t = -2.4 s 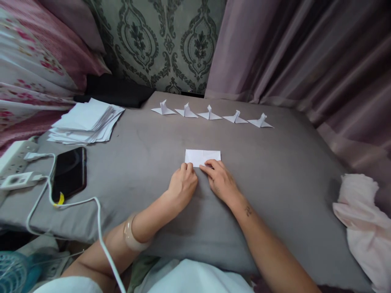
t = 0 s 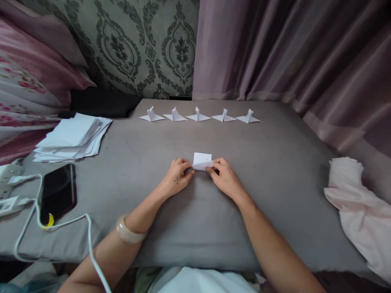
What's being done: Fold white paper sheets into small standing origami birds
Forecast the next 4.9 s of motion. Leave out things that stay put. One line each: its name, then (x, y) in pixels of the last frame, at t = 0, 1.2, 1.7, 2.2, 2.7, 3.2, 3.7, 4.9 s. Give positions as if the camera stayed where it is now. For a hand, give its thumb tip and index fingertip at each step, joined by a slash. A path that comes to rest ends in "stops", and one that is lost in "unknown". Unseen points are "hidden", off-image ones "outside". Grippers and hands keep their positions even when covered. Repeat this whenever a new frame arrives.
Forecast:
left hand: (193, 171)/(196, 170) (196, 163)/(192, 168) (196, 162)/(196, 159) (193, 162)/(197, 154) (200, 170)/(201, 167) (195, 163)/(198, 162) (198, 171)/(200, 169) (190, 177)/(198, 169)
right hand: (208, 168)/(207, 172) (209, 162)/(211, 168) (209, 162)/(211, 168) (209, 162)/(206, 157) (211, 162)/(206, 156) (215, 166)/(205, 158) (217, 167)/(205, 160) (212, 170)/(205, 166)

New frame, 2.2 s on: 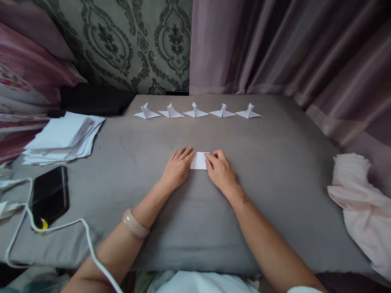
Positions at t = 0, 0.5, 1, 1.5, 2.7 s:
left hand: (190, 161)/(195, 152) (197, 169)/(199, 167) (192, 162)/(195, 161) (195, 171)/(197, 168) (187, 177)/(195, 168)
right hand: (207, 161)/(204, 155) (209, 161)/(203, 155) (213, 165)/(203, 157) (215, 166)/(203, 159) (210, 169)/(203, 166)

